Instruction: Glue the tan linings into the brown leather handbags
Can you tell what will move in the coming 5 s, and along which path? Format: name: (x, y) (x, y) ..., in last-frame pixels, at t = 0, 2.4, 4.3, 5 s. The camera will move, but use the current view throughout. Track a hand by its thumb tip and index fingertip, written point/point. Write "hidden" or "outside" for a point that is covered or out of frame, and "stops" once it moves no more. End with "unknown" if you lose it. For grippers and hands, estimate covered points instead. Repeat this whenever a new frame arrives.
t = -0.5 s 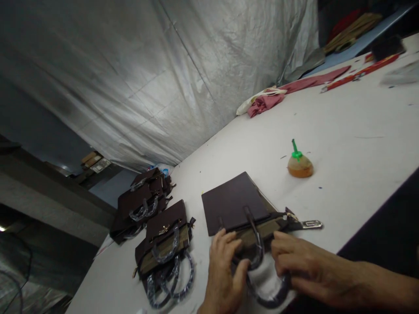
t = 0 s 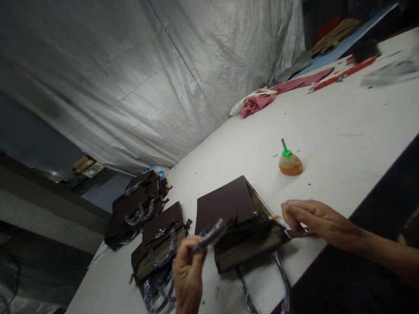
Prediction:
brown leather handbag with tan lining: (234, 220) (237, 236) (251, 230) (258, 251)
right hand: (285, 209)/(295, 231) (226, 240)/(229, 243) (262, 197)/(249, 198) (301, 175)/(303, 158)

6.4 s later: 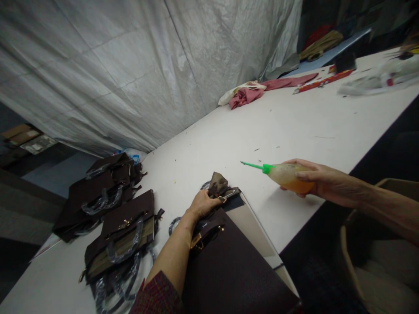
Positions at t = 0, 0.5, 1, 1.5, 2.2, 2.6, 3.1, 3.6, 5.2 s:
glue squeeze bottle with green nozzle: (289, 176) (289, 177) (279, 174) (269, 173) (269, 174) (270, 175) (271, 175) (273, 177) (289, 195)
right hand: (291, 173)/(279, 169) (283, 179)/(277, 164) (271, 178)/(268, 167) (261, 176)/(259, 168) (260, 177)/(262, 172) (261, 179)/(265, 174) (261, 180)/(265, 175) (263, 181)/(265, 177) (284, 200)/(285, 195)

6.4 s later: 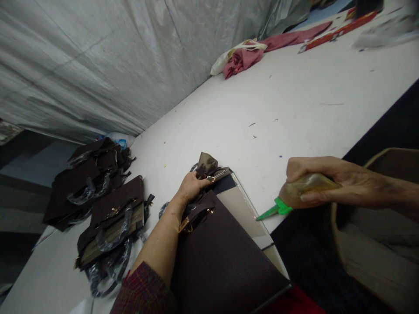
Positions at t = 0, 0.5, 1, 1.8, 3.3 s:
brown leather handbag with tan lining: (224, 244) (223, 245) (225, 243) (207, 230) (225, 274)
glue squeeze bottle with green nozzle: (304, 192) (308, 197) (317, 197) (330, 193) (306, 172)
left hand: (215, 180)/(212, 179) (216, 180)/(212, 178) (217, 179)/(213, 178) (183, 166)/(172, 169) (214, 211)/(207, 225)
right hand: (302, 200)/(300, 194) (307, 207)/(307, 200) (309, 202)/(304, 197) (326, 204)/(311, 185) (295, 180)/(290, 173)

